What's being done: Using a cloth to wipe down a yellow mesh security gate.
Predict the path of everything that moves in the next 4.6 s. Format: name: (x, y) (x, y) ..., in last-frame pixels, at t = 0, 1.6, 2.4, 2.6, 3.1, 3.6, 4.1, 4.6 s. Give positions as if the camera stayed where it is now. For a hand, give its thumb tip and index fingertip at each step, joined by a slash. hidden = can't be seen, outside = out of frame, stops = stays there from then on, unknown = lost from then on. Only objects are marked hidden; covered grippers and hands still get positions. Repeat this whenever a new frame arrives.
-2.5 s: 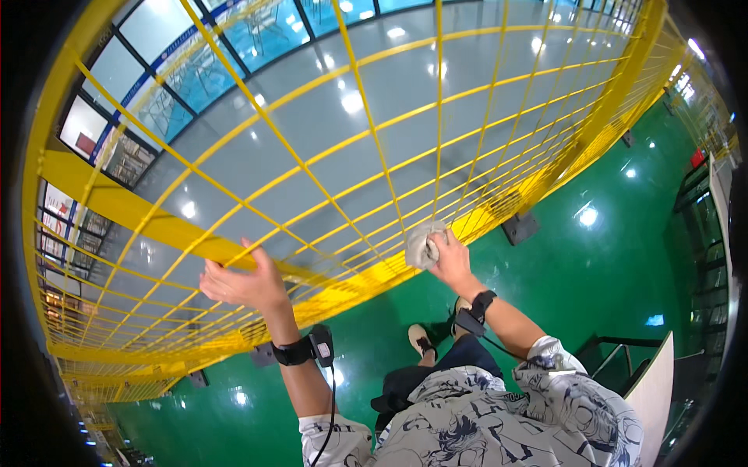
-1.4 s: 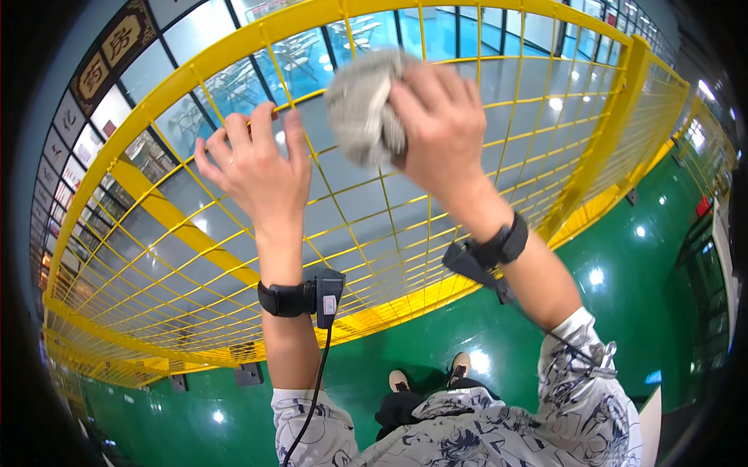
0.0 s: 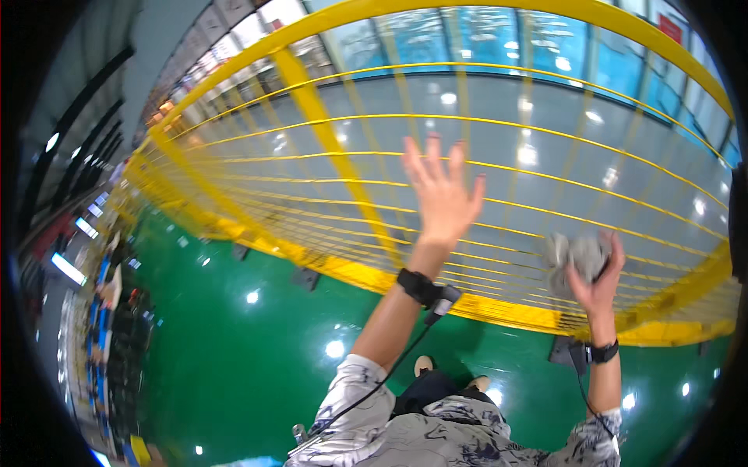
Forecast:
gray cleaning cloth: (575, 262) (559, 221) (538, 254) (533, 270) (523, 287) (531, 280) (624, 103) (584, 210)
left hand: (478, 173)/(456, 141) (454, 175)/(449, 153) (451, 173)/(443, 151) (452, 178)/(444, 154) (465, 172)/(461, 150) (470, 174)/(460, 151) (555, 177)/(556, 135) (537, 142)/(539, 127)
right hand: (576, 265)/(607, 232) (558, 237)/(556, 229) (534, 262)/(533, 253) (542, 276)/(538, 264) (518, 294)/(516, 283) (550, 296)/(549, 272) (631, 133)/(643, 116) (577, 218)/(580, 209)

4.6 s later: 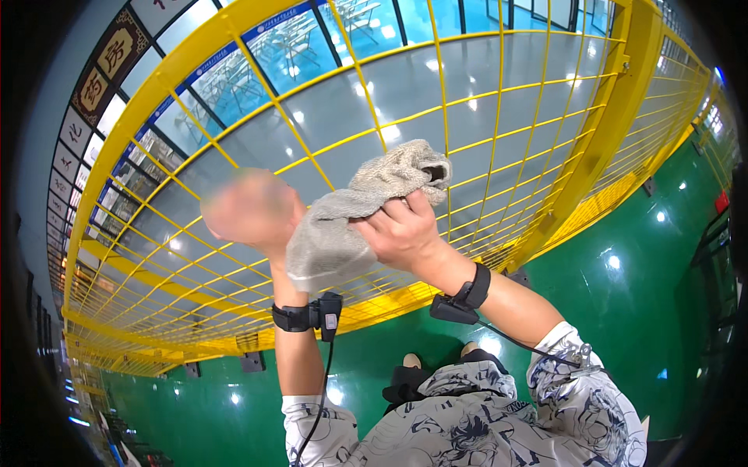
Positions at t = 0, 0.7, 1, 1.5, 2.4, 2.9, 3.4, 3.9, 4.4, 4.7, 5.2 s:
gray cleaning cloth: (365, 210) (376, 206) (383, 225) (406, 264) (496, 134) (445, 113) (430, 250) (477, 262) (382, 62) (427, 101) (453, 231)
left hand: (280, 179)/(267, 169) (277, 176)/(262, 163) (285, 220)/(246, 194) (342, 279)/(282, 288) (353, 275)/(318, 268) (345, 280)/(312, 274) (339, 282)/(302, 275) (346, 280)/(312, 275) (348, 288)/(319, 267) stops
right hand: (362, 221)/(358, 213) (372, 220)/(345, 208) (402, 227)/(370, 216) (414, 267)/(405, 259) (502, 155)/(534, 112) (457, 147)/(462, 90) (437, 264)/(447, 245) (480, 259)/(487, 231) (392, 122)/outside (422, 146)/(417, 93) (449, 250)/(452, 214)

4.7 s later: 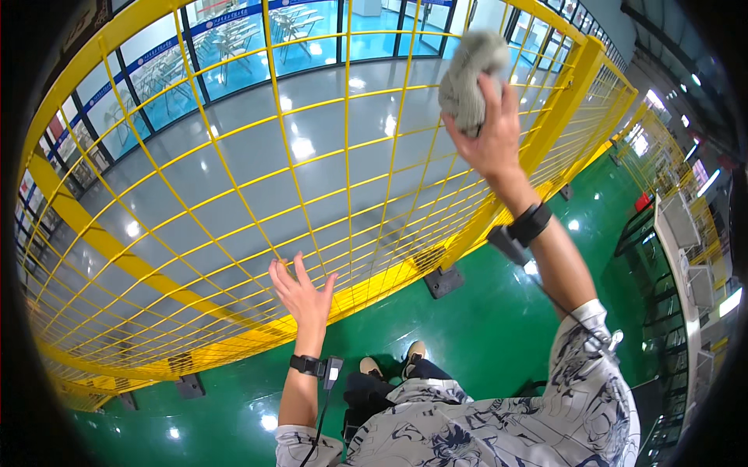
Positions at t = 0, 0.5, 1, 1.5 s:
gray cleaning cloth: (472, 79) (428, 210) (489, 158) (482, 54)
left hand: (332, 274)/(299, 250) (325, 272)/(296, 247) (325, 270)/(295, 250) (306, 268)/(285, 254)
right hand: (450, 115)/(477, 70) (422, 229)/(429, 194) (481, 190)/(499, 145) (468, 93)/(492, 36)

